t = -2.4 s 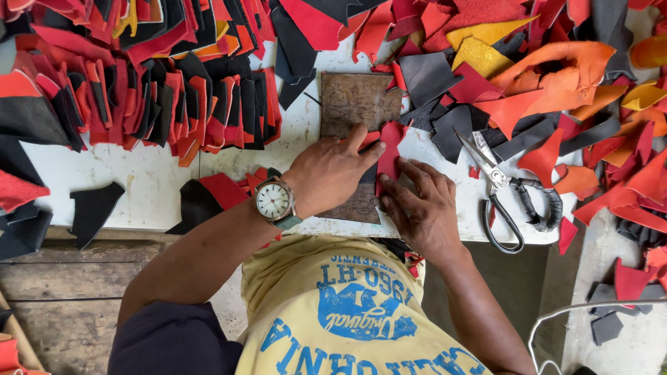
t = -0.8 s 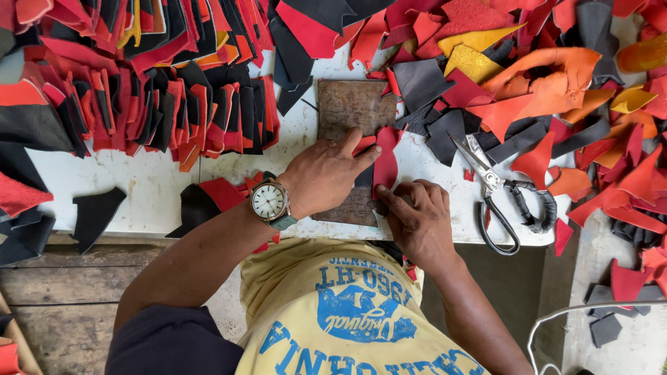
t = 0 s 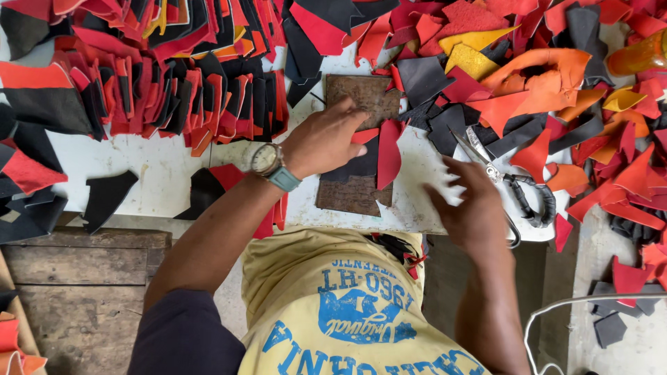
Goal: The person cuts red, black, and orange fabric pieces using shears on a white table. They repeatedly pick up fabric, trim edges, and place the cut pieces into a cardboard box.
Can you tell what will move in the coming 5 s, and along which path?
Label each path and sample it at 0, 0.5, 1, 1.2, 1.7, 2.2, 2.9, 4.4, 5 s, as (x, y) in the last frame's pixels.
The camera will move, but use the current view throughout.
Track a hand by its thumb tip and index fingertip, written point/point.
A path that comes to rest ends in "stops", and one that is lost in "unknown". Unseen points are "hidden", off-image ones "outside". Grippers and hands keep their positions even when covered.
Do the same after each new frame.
black, orange and red patchwork piece: (370, 156) (373, 150) (362, 165) (355, 171) (362, 179) (73, 126) (49, 72) (23, 82) (23, 82)
bunch of black and red fabric scraps: (29, 182) (29, 182) (29, 182) (29, 182) (29, 182) (29, 182) (29, 182) (35, 196) (53, 189)
pointed black fabric scrap: (107, 197) (107, 197) (107, 197) (107, 197) (107, 197) (107, 197) (107, 197) (107, 197) (97, 211)
left hand: (363, 151)/(365, 114) (379, 174)/(376, 150) (368, 209)/(358, 193) (347, 230)/(337, 213) (332, 266)/(323, 230) outside outside outside outside
right hand: (423, 190)/(441, 159) (405, 207)/(426, 174) (406, 227)/(395, 203) (387, 236)/(370, 206) (355, 253)/(347, 223) (390, 265)/(398, 224) (374, 243)/(382, 210) (206, 335)/(188, 322) (47, 314)/outside

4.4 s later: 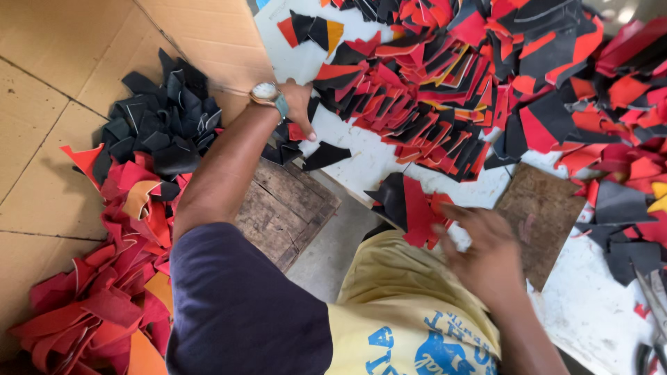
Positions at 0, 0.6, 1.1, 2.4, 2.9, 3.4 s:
bunch of black and red fabric scraps: (292, 133) (299, 136) (303, 138) (420, 104) hidden hidden
left hand: (310, 142)/(305, 91) (303, 144)/(283, 114) (282, 147)/(281, 102) (417, 88)/(432, 80) outside (327, 63)/(317, 57)
right hand: (441, 233)/(446, 214) (317, 180)/(305, 148) (308, 167)/(302, 116) (463, 123)/(460, 82) outside (621, 248)/(647, 234)

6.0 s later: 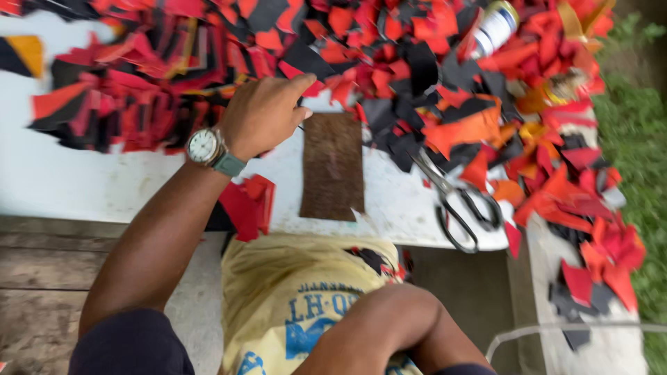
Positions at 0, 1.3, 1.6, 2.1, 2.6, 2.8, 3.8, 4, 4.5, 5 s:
black and red two-tone fabric piece: (303, 67) (310, 62) (323, 103) (370, 154) (374, 145) (361, 118) (332, 136) (332, 139) (330, 136) (355, 94)
black-handled metal shears: (445, 190) (446, 187) (452, 206) (465, 183) (450, 163) (443, 182) (406, 201) (404, 202) (404, 201) (373, 173)
left hand: (307, 110)/(309, 74) (298, 53)/(290, 40) (304, 108)/(302, 95) (355, 172)/(345, 130) (386, 173)/(396, 152) (372, 152)/(384, 128) (304, 156)/(319, 92) (301, 161)/(315, 93) (307, 154)/(325, 101) (367, 129)/(363, 92)
right hand: outside (461, 229)/(480, 198) (465, 241)/(479, 218) (433, 212)/(434, 204) (405, 194)/(423, 183) (412, 207)/(409, 205) (366, 232)/(371, 229) (366, 232)/(371, 230) (368, 231)/(371, 228) (351, 208)/(355, 203)

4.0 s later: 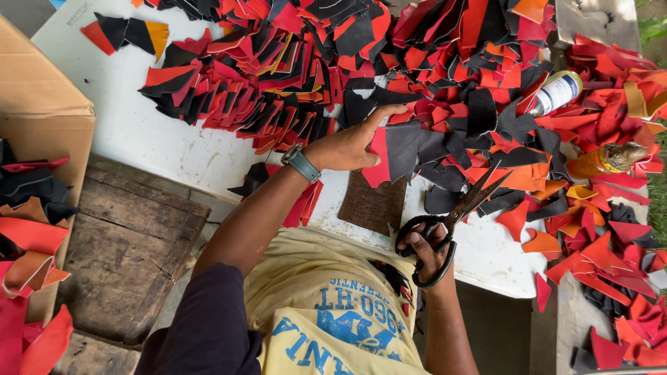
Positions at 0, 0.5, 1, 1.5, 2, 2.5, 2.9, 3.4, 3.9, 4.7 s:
black and red two-tone fabric piece: (396, 151) (397, 148) (433, 114) (442, 118) (439, 116) (431, 151) (429, 200) (386, 163) (382, 165) (371, 181)
black-handled metal shears: (452, 218) (452, 217) (432, 185) (437, 192) (432, 192) (437, 201) (443, 232) (505, 238) (515, 225) (515, 225)
left hand: (372, 160)/(400, 107) (378, 156)/(408, 114) (438, 144)/(442, 114) (444, 148)/(447, 116) (445, 146)/(446, 113) (439, 182)/(441, 151) (438, 229)/(441, 200) (407, 203)/(384, 157) (372, 168)/(369, 147) (366, 161)/(370, 158)
right hand: (412, 235)/(417, 235) (414, 235)/(417, 234) (404, 211)/(407, 209) (408, 208)/(412, 206) (406, 204)/(404, 211) (412, 212)/(410, 217) (415, 252)/(414, 247) (485, 256)/(508, 257) (458, 223)/(476, 214) (391, 229)/(388, 214)

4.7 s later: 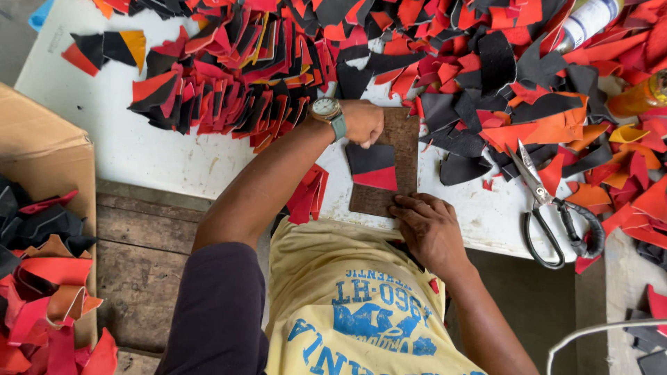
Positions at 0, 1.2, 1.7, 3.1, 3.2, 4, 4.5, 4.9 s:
small black fabric piece: (462, 169) (462, 169) (469, 162) (431, 227) (429, 225) (409, 179) (409, 182) (404, 184)
left hand: (364, 146)/(368, 142) (389, 187)/(389, 177) (395, 212)/(396, 185) (419, 245)/(435, 202) (415, 242)/(433, 199) (377, 178)/(394, 164) (384, 181)/(399, 161) (392, 192)/(392, 171)
right hand: (397, 224)/(391, 207) (423, 229)/(427, 221) (458, 184)/(460, 168) (437, 248)/(441, 223) (434, 248)/(437, 219) (407, 196)/(412, 163) (410, 213)/(419, 189) (399, 214)/(407, 194)

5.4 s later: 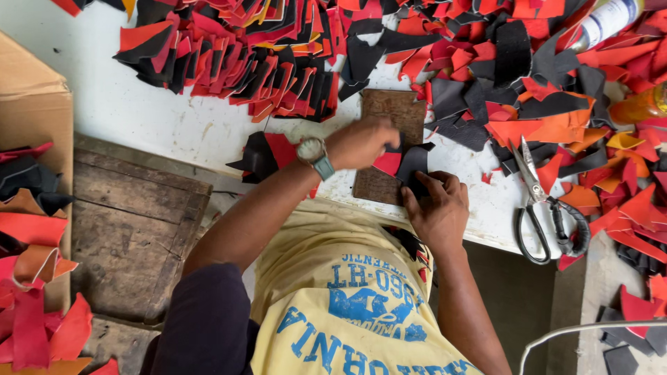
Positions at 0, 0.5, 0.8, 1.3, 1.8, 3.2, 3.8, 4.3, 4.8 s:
black and red two-tone fabric piece: (386, 157) (386, 143) stops
small black fabric piece: (414, 167) (420, 163) (423, 160) (422, 162) (447, 167) (527, 192) stops
long dark grey fabric piece: hidden hidden hidden hidden hidden (552, 100) (484, 147) (470, 155) (460, 168)
left hand: (380, 147)/(390, 145) (387, 159)/(417, 144) (399, 158)/(420, 145) (402, 154)/(416, 138) (418, 171)/(421, 137) (435, 154)/(438, 133) (482, 160)/(473, 162) (446, 157)/(449, 147) (457, 179)/(457, 174)
right hand: (407, 191)/(420, 175) (420, 187)/(429, 169) (432, 187)/(442, 158) (439, 184)/(441, 161) (466, 182)/(469, 169) (584, 94)/(599, 79) (501, 132)/(499, 145) (502, 154)/(508, 147) (474, 158)/(468, 173)

